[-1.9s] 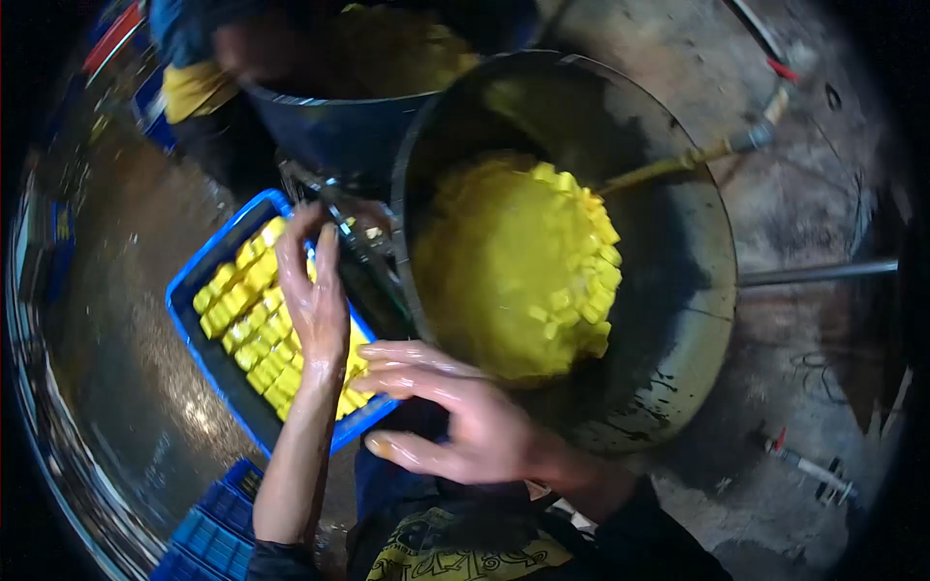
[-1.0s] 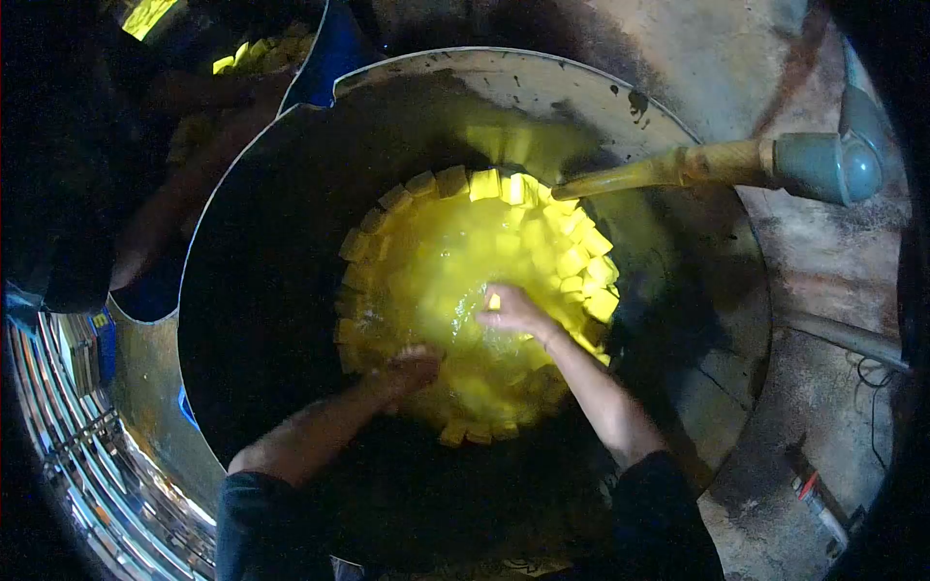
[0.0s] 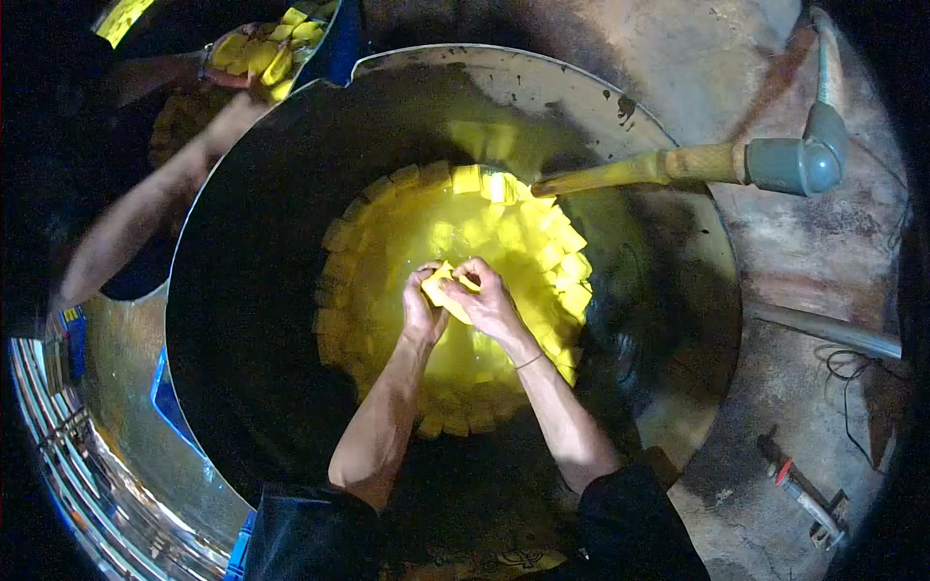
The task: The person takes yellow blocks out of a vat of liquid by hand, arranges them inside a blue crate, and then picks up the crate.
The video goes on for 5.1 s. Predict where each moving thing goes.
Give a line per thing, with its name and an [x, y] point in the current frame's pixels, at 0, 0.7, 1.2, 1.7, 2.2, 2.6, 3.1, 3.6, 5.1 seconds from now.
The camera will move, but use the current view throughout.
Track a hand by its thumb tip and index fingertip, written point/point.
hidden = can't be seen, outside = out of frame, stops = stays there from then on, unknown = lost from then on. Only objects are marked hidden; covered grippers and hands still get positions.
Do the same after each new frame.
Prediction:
handful of yellow blocks: [449, 290] [178, 311] [208, 535] [245, 503] [274, 468] hidden hidden hidden hidden
left hand: [427, 271]/[440, 265] [93, 301]/[117, 183] [202, 503]/[191, 467] [223, 500]/[241, 470] [253, 456]/[269, 460] [317, 518]/[297, 494] [449, 409]/[444, 403] [420, 328]/[420, 322] [361, 226]/[393, 189]
right hand: [442, 286]/[456, 276] [492, 319]/[483, 302] outside [234, 520]/[239, 507] [261, 481]/[266, 457] [391, 538]/[387, 512] [495, 375]/[505, 365] [455, 270]/[470, 265] [469, 347]/[476, 330]

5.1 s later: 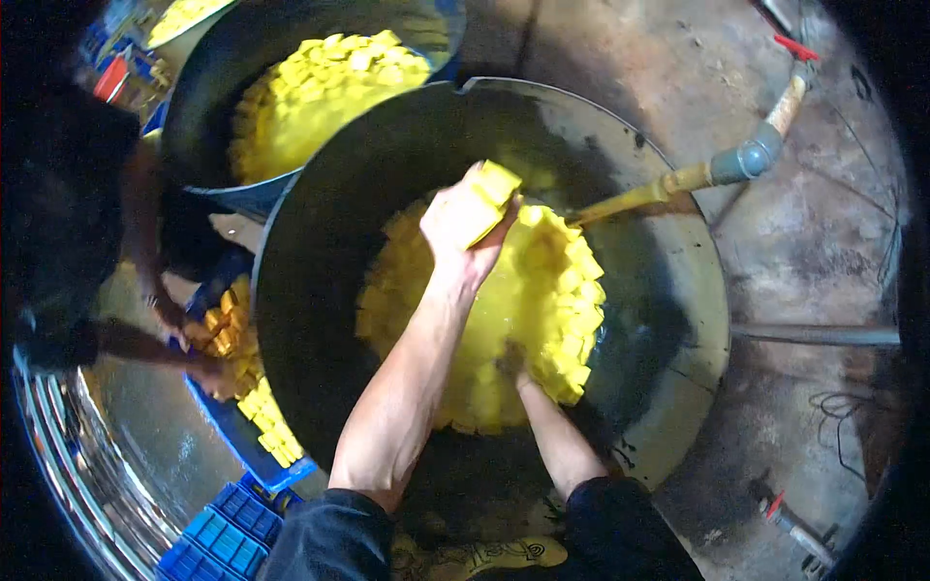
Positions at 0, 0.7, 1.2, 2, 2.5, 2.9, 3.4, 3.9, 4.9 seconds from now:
handful of yellow blocks: [487, 200] [196, 436] [240, 397] hidden hidden hidden hidden hidden hidden
handful of yellow blocks: hidden hidden hidden hidden hidden [521, 287] [497, 278] [496, 274] [181, 339]
left hand: [452, 188]/[480, 168] [195, 404]/[196, 374] [214, 392]/[242, 378] [411, 273]/[418, 237] [448, 347]/[451, 336] [441, 300]/[437, 292] [447, 271]/[448, 268] [472, 257]/[485, 255] [151, 325]/[152, 292]
right hand: [489, 351]/[497, 338] [205, 500]/[189, 471] [223, 402]/[244, 382] [430, 364]/[444, 338] [491, 343]/[498, 342] [527, 270]/[519, 275] [490, 263]/[492, 260] [495, 265]/[508, 259] [440, 384]/[433, 365]

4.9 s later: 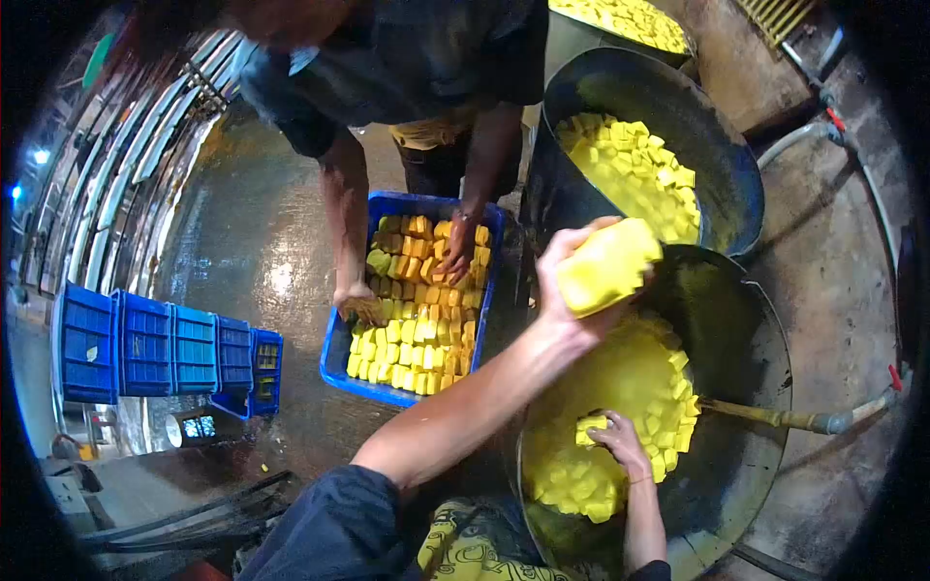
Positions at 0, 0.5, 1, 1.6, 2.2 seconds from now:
handful of yellow blocks: [606, 266] [434, 351] [662, 439] hidden hidden
left hand: [589, 230]/[618, 221] [436, 323]/[464, 318] [683, 410]/[678, 391] [483, 375]/[509, 335] [281, 327]/[284, 310]
right hand: [590, 433]/[591, 418] [411, 373]/[428, 348] [710, 457]/[675, 414] [663, 495]/[669, 478] [378, 379]/[398, 389]

